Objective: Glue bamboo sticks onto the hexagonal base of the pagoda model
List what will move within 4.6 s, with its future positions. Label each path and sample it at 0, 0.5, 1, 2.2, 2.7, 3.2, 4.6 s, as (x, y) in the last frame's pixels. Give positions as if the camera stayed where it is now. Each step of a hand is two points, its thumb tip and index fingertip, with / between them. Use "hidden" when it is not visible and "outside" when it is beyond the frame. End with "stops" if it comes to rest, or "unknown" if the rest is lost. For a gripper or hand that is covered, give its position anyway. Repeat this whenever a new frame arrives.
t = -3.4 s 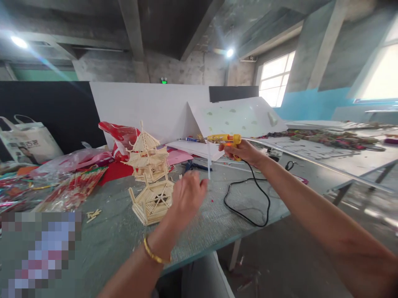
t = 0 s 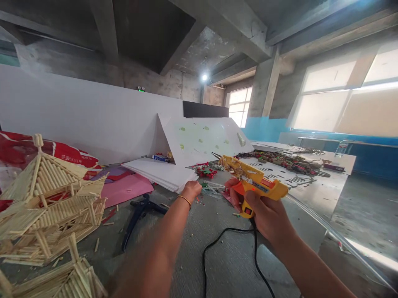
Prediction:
yellow hot glue gun: (250, 180) (235, 164) (203, 183) (139, 237) outside outside hidden
short translucent glue stick: (213, 186) (198, 184) hidden hidden hidden hidden hidden
right hand: (248, 191)/(229, 183) (232, 176)/(216, 173) (197, 198)/(198, 184) (121, 271)/(134, 242) outside unknown

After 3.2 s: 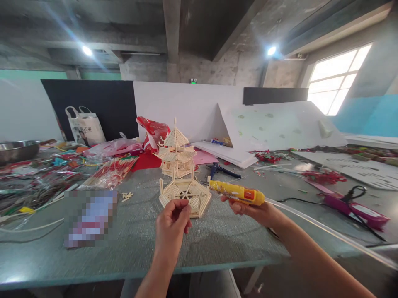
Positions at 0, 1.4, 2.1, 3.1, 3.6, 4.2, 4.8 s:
yellow hot glue gun: (239, 194) (227, 215) (224, 218) (223, 220) (223, 221) (223, 220) (237, 199)
short bamboo stick: (186, 202) (189, 214) (186, 216) (184, 217) (184, 217) (183, 217) (169, 208)
left hand: (191, 206)/(188, 205) (185, 211)/(185, 212) (183, 215)/(183, 216) (181, 217)/(183, 218) (181, 217)/(182, 219) (180, 217)/(182, 219) (168, 219)/(169, 220)
right hand: (233, 206)/(223, 200) (224, 231)/(222, 224) (221, 233)/(219, 226) (219, 235)/(222, 229) (219, 234)/(223, 229) (219, 236)/(222, 230) (232, 206)/(234, 202)

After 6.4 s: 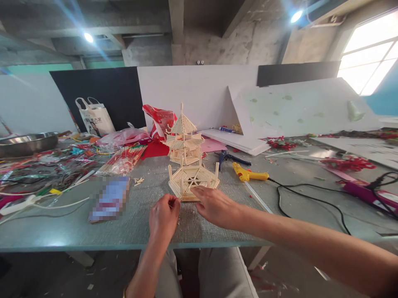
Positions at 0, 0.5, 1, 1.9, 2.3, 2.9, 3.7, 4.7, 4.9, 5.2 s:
short bamboo stick: (178, 199) (180, 199) (182, 200) (185, 198) stops
left hand: (177, 200)/(178, 204) (177, 200)/(178, 203) (177, 202)/(177, 205) (182, 199)/(181, 210) (184, 196)/(182, 208) (184, 194)/(181, 208) (185, 194)/(183, 207) (186, 196)/(181, 212) stops

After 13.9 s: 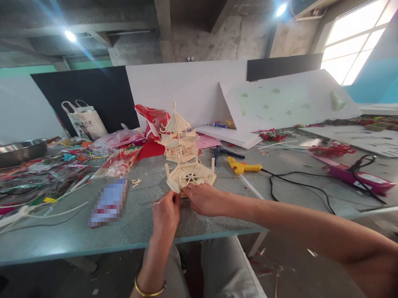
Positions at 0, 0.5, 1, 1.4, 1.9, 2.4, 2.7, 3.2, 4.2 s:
left hand: (177, 196)/(179, 202) (177, 195)/(178, 202) (177, 195)/(179, 200) (177, 195)/(179, 199) (178, 197)/(178, 195) (176, 195)/(178, 196) (175, 195)/(178, 197) (175, 195)/(179, 196) (177, 196)/(177, 193)

